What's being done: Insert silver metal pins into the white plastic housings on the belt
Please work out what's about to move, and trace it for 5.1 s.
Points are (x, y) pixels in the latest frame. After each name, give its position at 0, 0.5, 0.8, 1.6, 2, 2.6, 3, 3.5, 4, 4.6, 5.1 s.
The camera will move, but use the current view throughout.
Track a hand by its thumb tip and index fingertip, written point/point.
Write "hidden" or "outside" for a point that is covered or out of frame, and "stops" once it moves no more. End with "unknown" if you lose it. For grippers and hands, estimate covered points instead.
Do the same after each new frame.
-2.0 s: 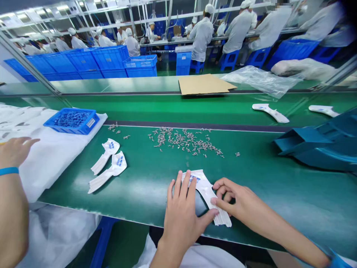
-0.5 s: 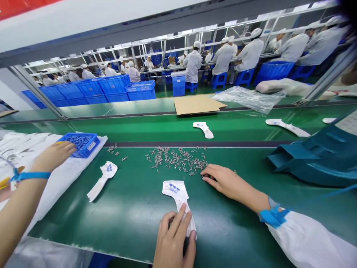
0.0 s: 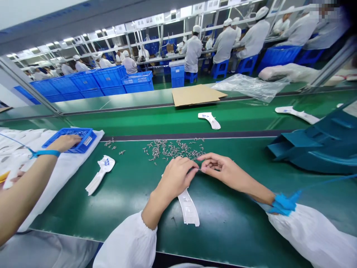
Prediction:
white plastic housing: (186, 201) (186, 201) (186, 201) (188, 196) (184, 194) (181, 194) (180, 195) (175, 196) (186, 153) (198, 119) (228, 128)
white plastic housing: (101, 173) (101, 173) (101, 173) (101, 173) (101, 173) (101, 173) (101, 173) (101, 173) (101, 173) (101, 176) (165, 190)
left hand: (197, 168)/(199, 169) (195, 166)/(198, 173) (190, 164)/(191, 168) (182, 184)/(183, 182) (189, 214)/(181, 187) (191, 216)/(182, 189) (191, 215)/(182, 189) (188, 214)/(180, 189) (120, 184)/(111, 175) (112, 189)/(104, 180) (176, 222)/(181, 207)
right hand: (201, 167)/(197, 161) (208, 168)/(198, 162) (209, 164)/(197, 163) (199, 176)/(199, 178) (190, 198)/(190, 201) (187, 199)/(186, 197) (185, 199)/(187, 191) (185, 204)/(180, 179) (196, 153)/(195, 149) (205, 130)/(205, 127) (206, 167)/(203, 170)

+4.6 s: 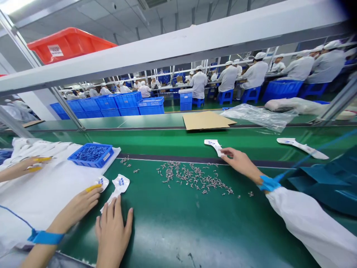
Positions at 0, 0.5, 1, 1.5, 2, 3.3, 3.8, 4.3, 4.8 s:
white plastic housing: (215, 146) (250, 161) stops
white plastic housing: (117, 193) (183, 216) (209, 212) (211, 212) (208, 219) (200, 217) (200, 217) (202, 215) (204, 194)
left hand: (127, 209)/(119, 198) (194, 260)/(200, 241) (206, 231)/(213, 226) (207, 228)/(211, 225) (212, 247)/(204, 216) (215, 250)/(206, 220) (216, 250)/(205, 219) (216, 250)/(204, 219) (202, 237)/(194, 208)
right hand: (220, 156)/(220, 152) (225, 195)/(222, 198) (212, 227)/(210, 230) (211, 223)/(210, 227) (213, 230)/(217, 239) (210, 226)/(212, 231) (209, 220)/(213, 222) (208, 225)/(214, 219) (206, 208)/(212, 200)

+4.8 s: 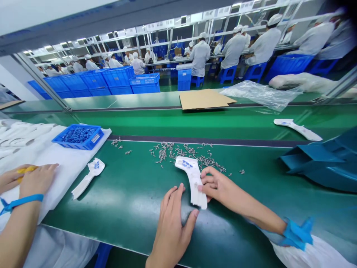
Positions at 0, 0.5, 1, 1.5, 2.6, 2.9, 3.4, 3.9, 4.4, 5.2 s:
white plastic housing: (194, 179) (208, 126) (340, 132) stops
white plastic housing: (90, 176) (90, 176) (90, 176) (115, 185) (204, 201) (204, 205) (201, 206) (200, 205) (206, 204) (207, 183)
left hand: (191, 211)/(184, 186) (184, 210)/(187, 199) (160, 197)/(160, 187) (119, 180)/(117, 174) (200, 236)/(209, 214) (200, 226)/(198, 202) (203, 230)/(199, 204) (203, 229)/(199, 204) (201, 227)/(198, 202) (173, 212)/(170, 192)
right hand: (196, 187)/(203, 179) (207, 129)/(208, 130) (238, 170)/(231, 166) (230, 174)/(228, 175) (208, 206)/(212, 213) (203, 211)/(205, 217) (206, 211)/(209, 218) (205, 210)/(207, 212) (227, 168)/(226, 168) (203, 183)/(200, 181)

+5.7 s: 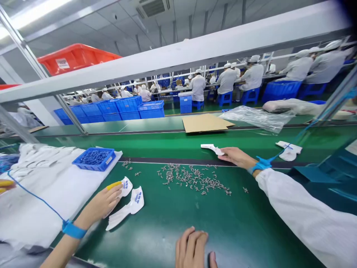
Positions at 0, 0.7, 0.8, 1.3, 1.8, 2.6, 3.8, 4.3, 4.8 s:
white plastic housing: (214, 149) (300, 150) stops
white plastic housing: (128, 208) (156, 210) (173, 215) (202, 210) (202, 210) (185, 219) (179, 216) (180, 220) (182, 218)
left hand: (120, 191)/(120, 195) (154, 238)/(153, 221) (172, 248)/(172, 229) (203, 221)/(203, 217) (199, 225)/(202, 228) (194, 248)/(192, 223) (196, 248)/(191, 222) (196, 249)/(192, 224) (195, 247)/(195, 235)
right hand: (217, 151)/(216, 152) (207, 197)/(203, 196) (209, 195)/(207, 198) (207, 210)/(205, 212) (202, 217)/(203, 224) (193, 229)/(199, 240) (192, 226)/(196, 236) (192, 223)/(198, 234) (200, 218)/(205, 230)

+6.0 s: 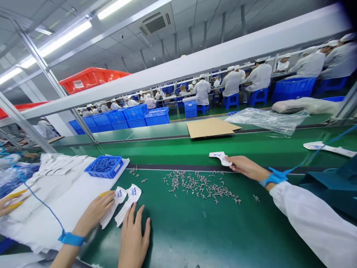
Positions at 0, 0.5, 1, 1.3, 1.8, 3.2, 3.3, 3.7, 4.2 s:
white plastic housing: (128, 204) (150, 211) (204, 233) (208, 242) stops
left hand: (112, 200)/(116, 201) (100, 195)/(106, 195) outside/(220, 258) (201, 237)/(204, 224) (219, 202)/(220, 201) (219, 195)/(217, 191) (223, 198)/(219, 191) (221, 197)/(222, 195) (221, 198)/(223, 196)
right hand: (221, 161)/(223, 163) (234, 177)/(230, 175) (218, 204)/(217, 204) (219, 204)/(218, 205) (219, 199)/(222, 194) (225, 196)/(222, 193) (225, 196)/(222, 193) (227, 197)/(224, 194) (229, 198)/(225, 196)

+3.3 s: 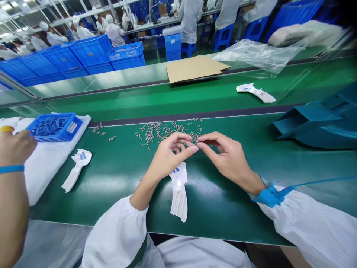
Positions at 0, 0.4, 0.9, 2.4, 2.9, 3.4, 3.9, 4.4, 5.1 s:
left hand: (198, 148)/(193, 141) (196, 146)/(196, 144) (195, 147)/(198, 145) (199, 147)/(201, 143) (195, 148)/(198, 145) (194, 148)/(198, 144) (194, 152)/(200, 147) (199, 149)/(197, 148) (197, 145)/(199, 154)
right hand: (199, 145)/(197, 142) (202, 145)/(200, 143) (204, 146)/(200, 145) (201, 142)/(204, 140) (197, 147)/(198, 143) (196, 149)/(201, 146) (197, 150)/(200, 147) (199, 152)/(197, 149) (255, 133)/(241, 131)

